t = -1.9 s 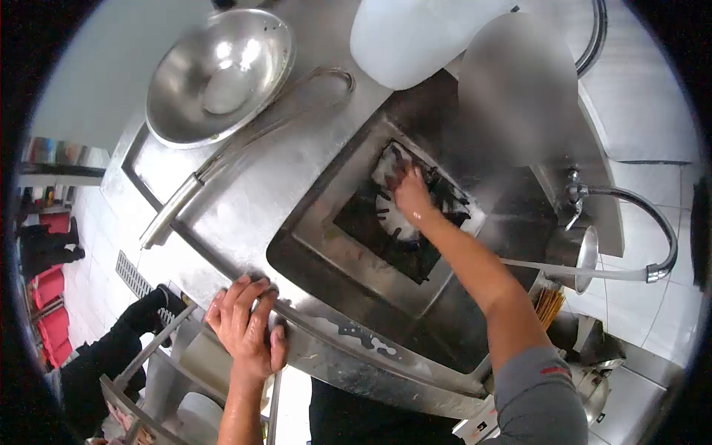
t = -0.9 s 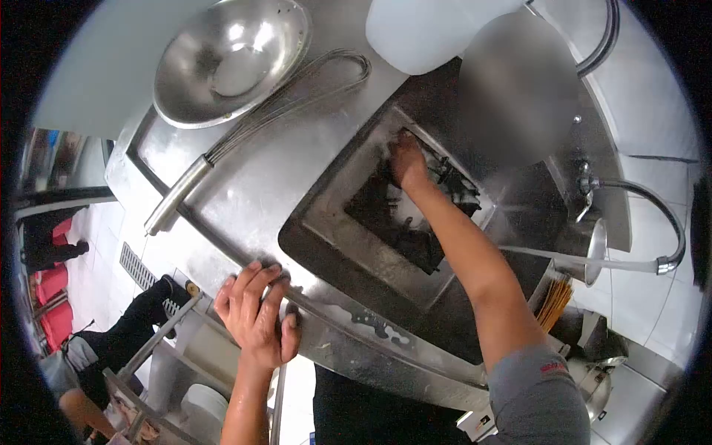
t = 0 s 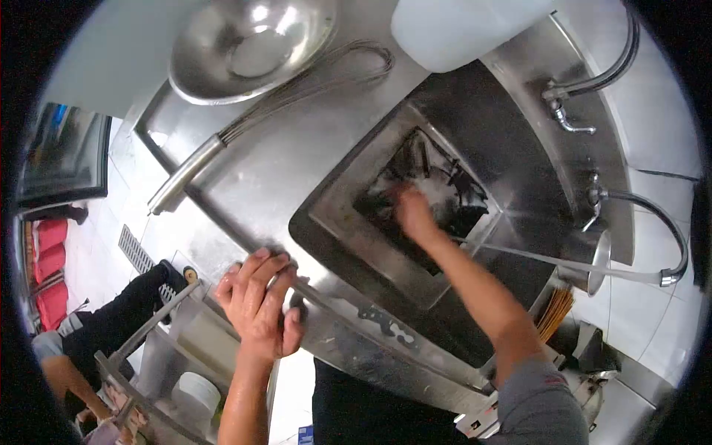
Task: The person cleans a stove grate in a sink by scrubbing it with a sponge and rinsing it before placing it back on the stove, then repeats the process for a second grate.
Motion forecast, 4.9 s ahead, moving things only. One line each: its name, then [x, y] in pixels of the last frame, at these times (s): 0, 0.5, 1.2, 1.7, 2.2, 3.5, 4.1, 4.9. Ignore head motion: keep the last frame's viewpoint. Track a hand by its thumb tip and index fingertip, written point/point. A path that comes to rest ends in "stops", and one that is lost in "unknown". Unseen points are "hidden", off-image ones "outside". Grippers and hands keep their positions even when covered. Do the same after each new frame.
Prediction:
green scouring sponge: [396, 195] [410, 202] [382, 222] [387, 224] [372, 220] [426, 250] [449, 248] [459, 257]
right hand: [391, 199]/[389, 191] [415, 209]/[406, 200] [393, 243]/[383, 232] [392, 243]/[382, 230] [381, 237]/[372, 223] [428, 267]/[425, 254] [452, 262]/[448, 248] [456, 266]/[456, 256]

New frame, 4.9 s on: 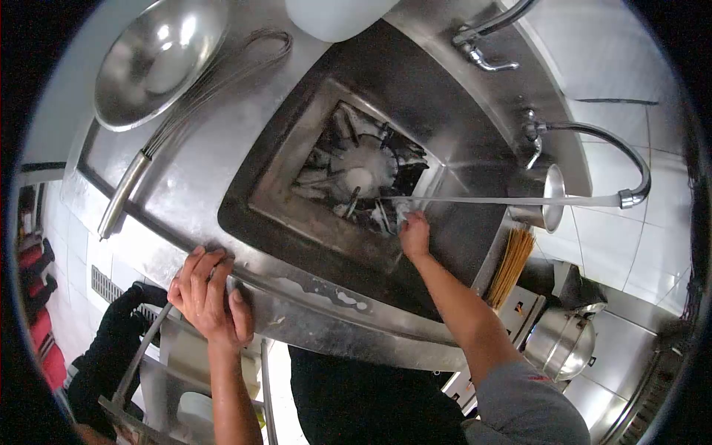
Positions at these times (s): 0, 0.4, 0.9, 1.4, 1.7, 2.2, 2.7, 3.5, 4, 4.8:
green scouring sponge: [406, 217] [403, 229] [387, 207] [407, 176] [416, 175] [414, 167] [414, 174] [433, 144] [455, 108] [350, 141]
curved chrome faucet spout: [622, 145] [622, 145] [622, 145] [622, 145] [622, 145] [622, 145] [622, 145] [613, 135] [611, 122] [611, 122]
left hand: [237, 289]/[226, 262] [236, 290]/[227, 263] [237, 288]/[227, 261] [238, 289]/[226, 262] [240, 286]/[229, 260] [238, 288]/[230, 263] [239, 287]/[227, 265] [642, 178]/[630, 128] [460, 112]/[450, 80] [340, 147]/[340, 138]
right hand: [405, 226]/[403, 216] [408, 230]/[403, 218] [396, 215]/[394, 204] [412, 183]/[412, 171] [412, 187]/[411, 176] [422, 174]/[415, 167] [420, 169]/[414, 161] [477, 139]/[458, 133] [483, 83]/[461, 81] [490, 111]/[461, 107]

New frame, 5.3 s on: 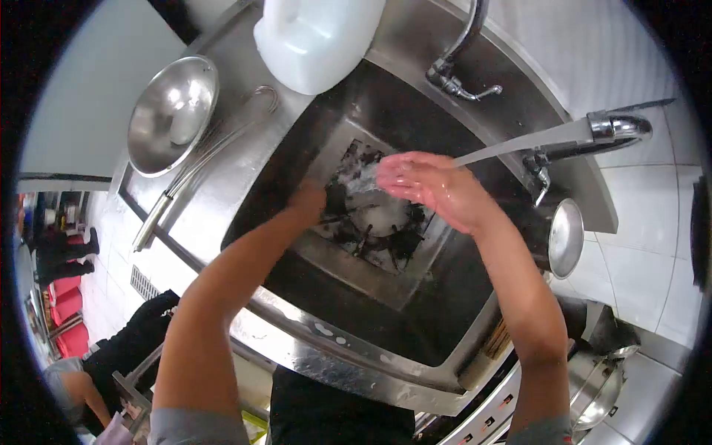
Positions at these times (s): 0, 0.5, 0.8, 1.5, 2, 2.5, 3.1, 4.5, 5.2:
green scouring sponge: [360, 193] [356, 210] [341, 211] [373, 227] [388, 249] [394, 271] [390, 252] [439, 252] [421, 221]
left hand: [322, 203]/[321, 205] [344, 194]/[337, 184] [309, 198]/[305, 186] [309, 198]/[303, 189] [313, 198]/[309, 188] [310, 197]/[304, 187] [311, 201]/[304, 191] [309, 201]/[306, 182] [310, 204]/[305, 191]
right hand: [409, 164]/[388, 161] [358, 212]/[361, 198] [336, 222]/[331, 217] [366, 238]/[362, 230] [378, 267]/[379, 260] [386, 276]/[390, 272] [376, 282]/[383, 264] [436, 260]/[438, 249] [426, 233]/[421, 220]

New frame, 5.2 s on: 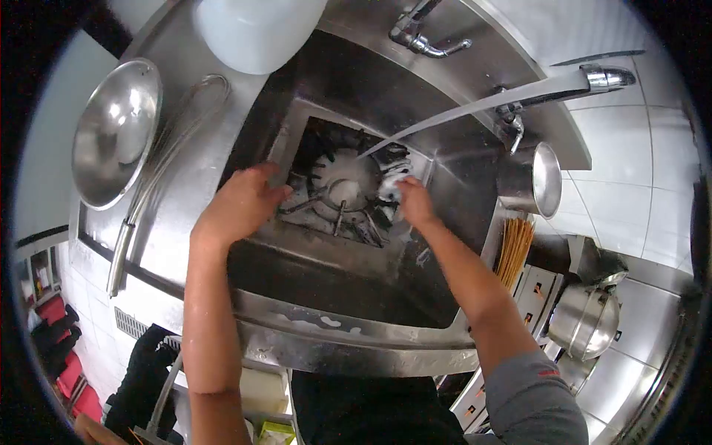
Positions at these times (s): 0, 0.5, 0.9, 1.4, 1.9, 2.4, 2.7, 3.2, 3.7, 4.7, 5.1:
black square stove grate: [346, 181] [346, 181] [346, 181] [346, 181] [346, 181] [346, 181] [346, 181] [346, 181] [346, 181] [385, 189] [410, 207]
green scouring sponge: [393, 186] [385, 154] [382, 151] [420, 163] [388, 136] [473, 160] [497, 177] [212, 186] [159, 248] stops
left hand: [285, 192]/[275, 179] [283, 193]/[276, 176] [284, 190]/[273, 182] [285, 183]/[273, 176] [388, 111]/[386, 114] [479, 141]/[469, 135] [512, 177]/[502, 162] [244, 204]/[223, 177] [305, 216]/[287, 201] [350, 169]/[342, 169] [402, 139]/[403, 138]
right hand: [402, 197]/[395, 185] [399, 159]/[390, 150] [387, 157]/[380, 153] [423, 164]/[421, 158] [409, 112]/[400, 102] [617, 134]/[601, 99] [602, 167]/[595, 158] [559, 132]/[527, 143] [494, 150]/[443, 147] [518, 146]/[486, 142] [525, 183]/[493, 188]

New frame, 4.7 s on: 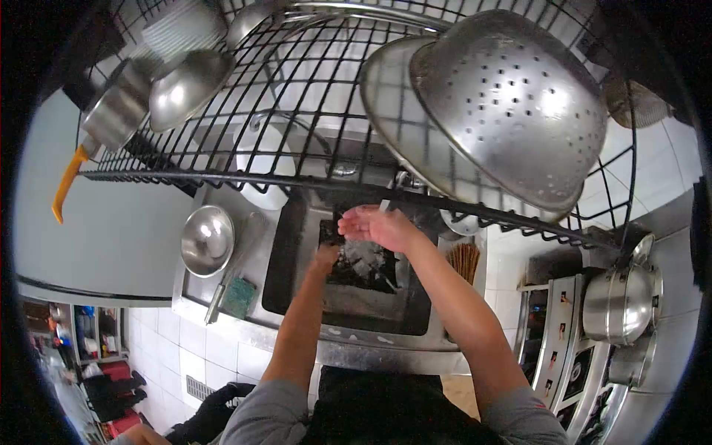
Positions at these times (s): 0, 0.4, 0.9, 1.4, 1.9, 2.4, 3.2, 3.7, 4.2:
black square stove grate: [360, 254] [362, 258] [354, 261] [355, 264] [366, 253] [359, 252] [364, 241] [363, 252] [338, 273]
left hand: [342, 248]/[339, 249] [356, 223]/[363, 221] [320, 252]/[323, 252] [325, 254]/[333, 258] [349, 232]/[361, 231] [321, 237]/[346, 227] [350, 234]/[360, 223] [352, 227]/[357, 232] [331, 262]/[336, 267]
right hand: [362, 213]/[348, 219] [377, 227]/[365, 235] [368, 216]/[355, 223] [375, 224]/[350, 229] [368, 221]/[352, 228] [371, 214]/[349, 225] [403, 246]/[397, 242] [384, 241]/[387, 229] [337, 299]/[346, 277]

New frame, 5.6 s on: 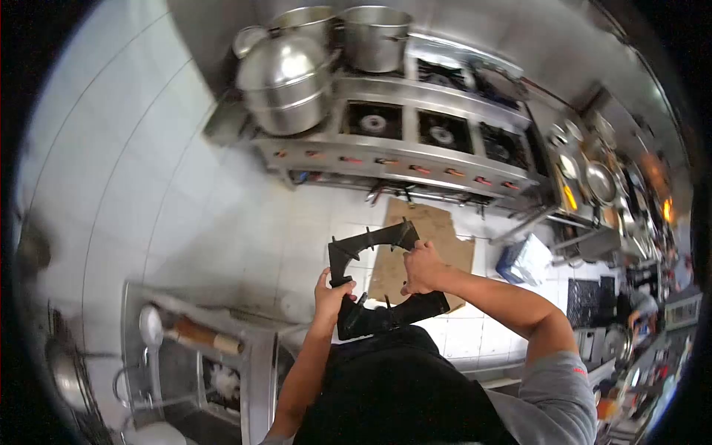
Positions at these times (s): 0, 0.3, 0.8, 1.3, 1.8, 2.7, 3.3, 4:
black square stove grate: [385, 278] [439, 249] [474, 189] [468, 135] [442, 124] [442, 124] [435, 126] [435, 126]
left hand: [352, 283]/[337, 270] [413, 248]/[408, 237] [456, 196]/[448, 192] [475, 157]/[462, 154] [463, 132]/[451, 135] [446, 146]/[438, 143] [323, 357]/[333, 359] [188, 395]/[187, 390]
right hand: [406, 293]/[415, 266] [457, 262]/[468, 242] [484, 194]/[493, 182] [487, 135]/[481, 125] [461, 124]/[447, 115] [454, 121]/[443, 112] [471, 205]/[469, 203] [314, 221]/[314, 223]

